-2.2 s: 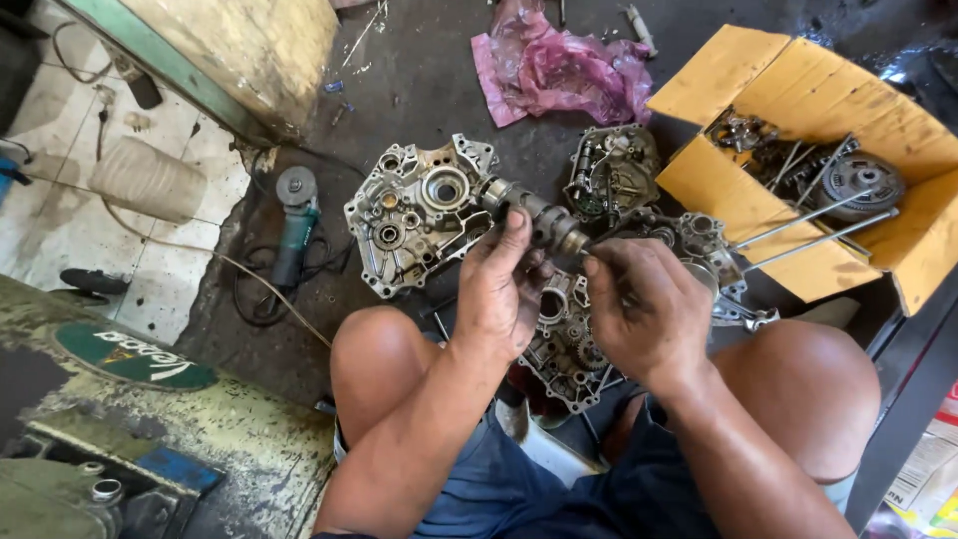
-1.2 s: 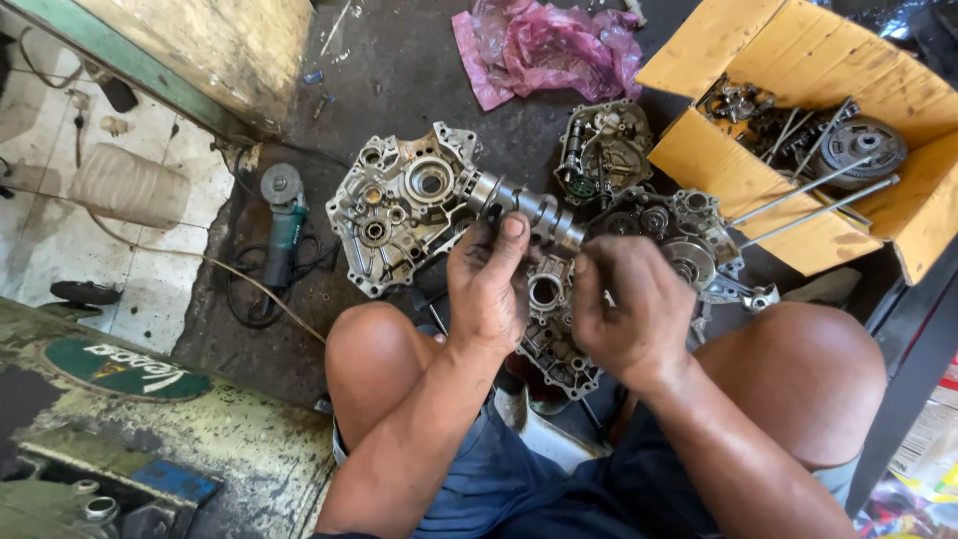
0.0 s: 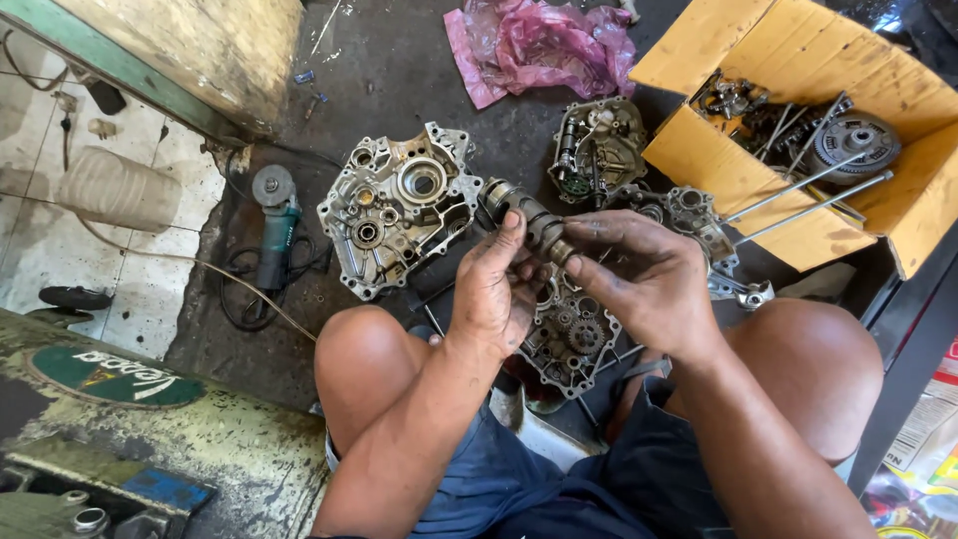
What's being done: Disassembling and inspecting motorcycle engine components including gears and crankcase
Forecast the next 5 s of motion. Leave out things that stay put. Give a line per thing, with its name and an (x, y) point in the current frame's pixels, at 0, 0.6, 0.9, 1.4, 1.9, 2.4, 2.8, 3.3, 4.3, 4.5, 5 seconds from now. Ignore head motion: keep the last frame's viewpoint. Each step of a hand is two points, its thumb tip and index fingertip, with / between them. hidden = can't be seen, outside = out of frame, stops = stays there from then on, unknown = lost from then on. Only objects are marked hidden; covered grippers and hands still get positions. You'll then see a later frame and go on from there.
grooved metal gear shift drum: (528, 223) (508, 202) (569, 243) (543, 216) (513, 219) (509, 222) (519, 218) (500, 229) (614, 258) (628, 269) (563, 251)
left hand: (517, 214)/(528, 228) (544, 234)/(517, 212) (551, 258)/(545, 213) (315, 188)/(295, 165) (340, 174)/(326, 156) (352, 164)/(341, 148) (350, 164)/(337, 145) (347, 172)/(330, 145) (553, 283)/(553, 255) (557, 273)/(561, 245) (317, 170)/(291, 158)
right hand: (568, 262)/(572, 232) (565, 273)/(597, 169) (544, 280)/(557, 217) (536, 207)/(559, 204) (503, 217)/(528, 211) (504, 217)/(516, 222) (509, 214)/(523, 221) (495, 224)/(515, 216) (660, 239)/(625, 249) (670, 257)/(636, 252) (546, 268)/(568, 234)

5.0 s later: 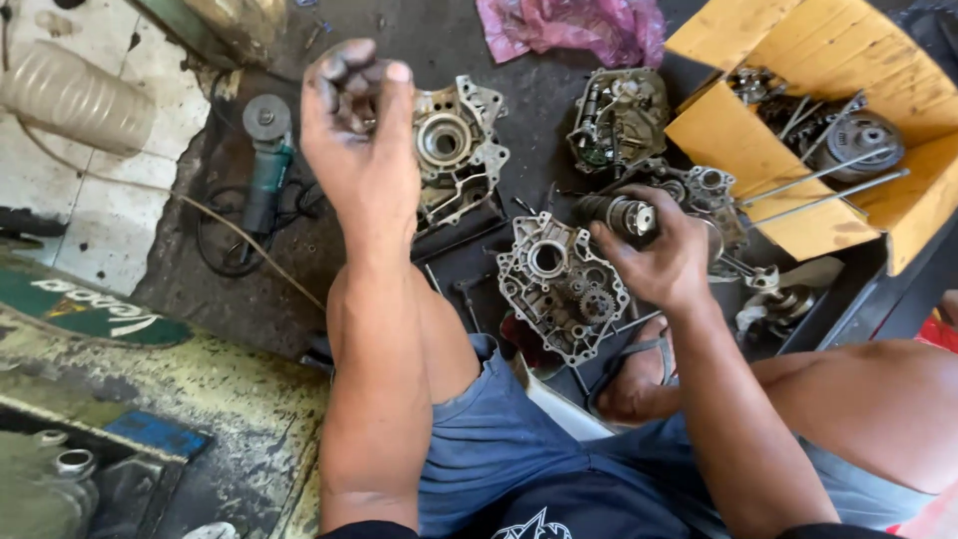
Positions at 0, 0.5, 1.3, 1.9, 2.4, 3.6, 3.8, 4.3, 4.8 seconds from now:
grooved metal gear shift drum: (618, 214) (857, 246) (673, 213) (498, 128) (480, 130) (556, 147) (613, 195) (529, 152) (565, 175)
large screwdriver with black and orange handle: (685, 322) (685, 322) (685, 322) (685, 322) (674, 327) (789, 244) (630, 261) (695, 254) (726, 336)
left hand: (400, 80)/(370, 61) (465, 113)/(451, 74) (648, 253)/(656, 186) (496, 124)/(484, 117) (467, 104)/(466, 120) (592, 199)/(572, 135) (655, 228)/(626, 149) (532, 104)/(529, 131) (556, 134)/(567, 145)
right hand: (599, 230)/(625, 197) (860, 297)/(886, 262) (645, 254)/(686, 196) (700, 260)/(711, 258) (687, 342)/(691, 337) (780, 290)/(767, 315) (667, 297)/(659, 313) (678, 289)/(665, 288) (654, 344)/(663, 336)

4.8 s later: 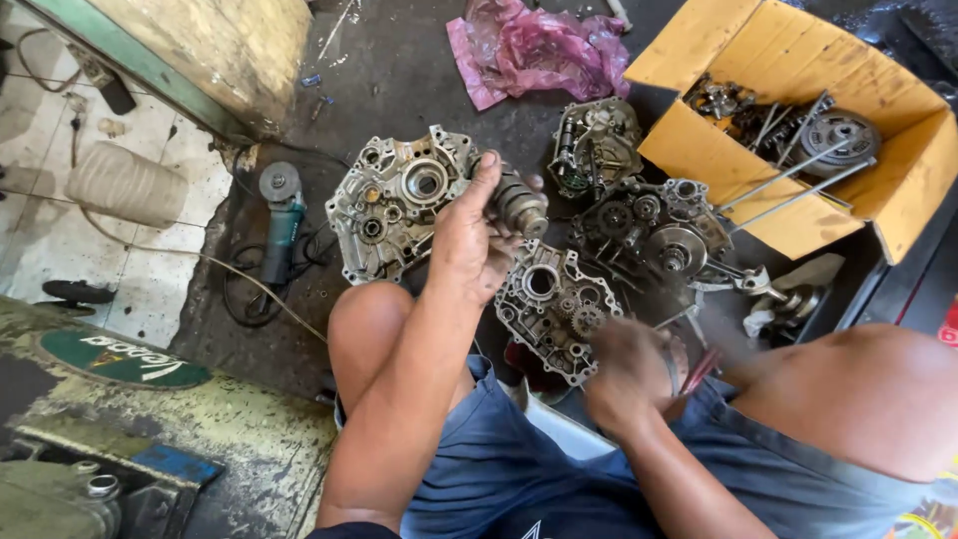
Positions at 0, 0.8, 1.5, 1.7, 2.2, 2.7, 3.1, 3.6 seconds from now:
grooved metal gear shift drum: (509, 196) (508, 209) (527, 216) (527, 216) (532, 217) (531, 217) (520, 211) (506, 210)
large screwdriver with black and orange handle: (700, 332) (708, 367) (638, 394) (638, 393) (635, 386) (636, 385) (732, 362) (900, 303)
left hand: (492, 162)/(509, 171) (497, 167)/(516, 188) (522, 180)/(527, 200) (524, 178)/(526, 196) (533, 182)/(530, 198) (534, 183)/(527, 198) (527, 181)/(521, 186) (525, 199)/(496, 186)
right hand: (637, 349)/(646, 340) (607, 333)/(614, 333) (589, 350)/(597, 341) (592, 345)/(600, 335) (587, 340)/(596, 330) (585, 339)/(596, 329) (685, 299)/(697, 312) (927, 335)/(925, 330)

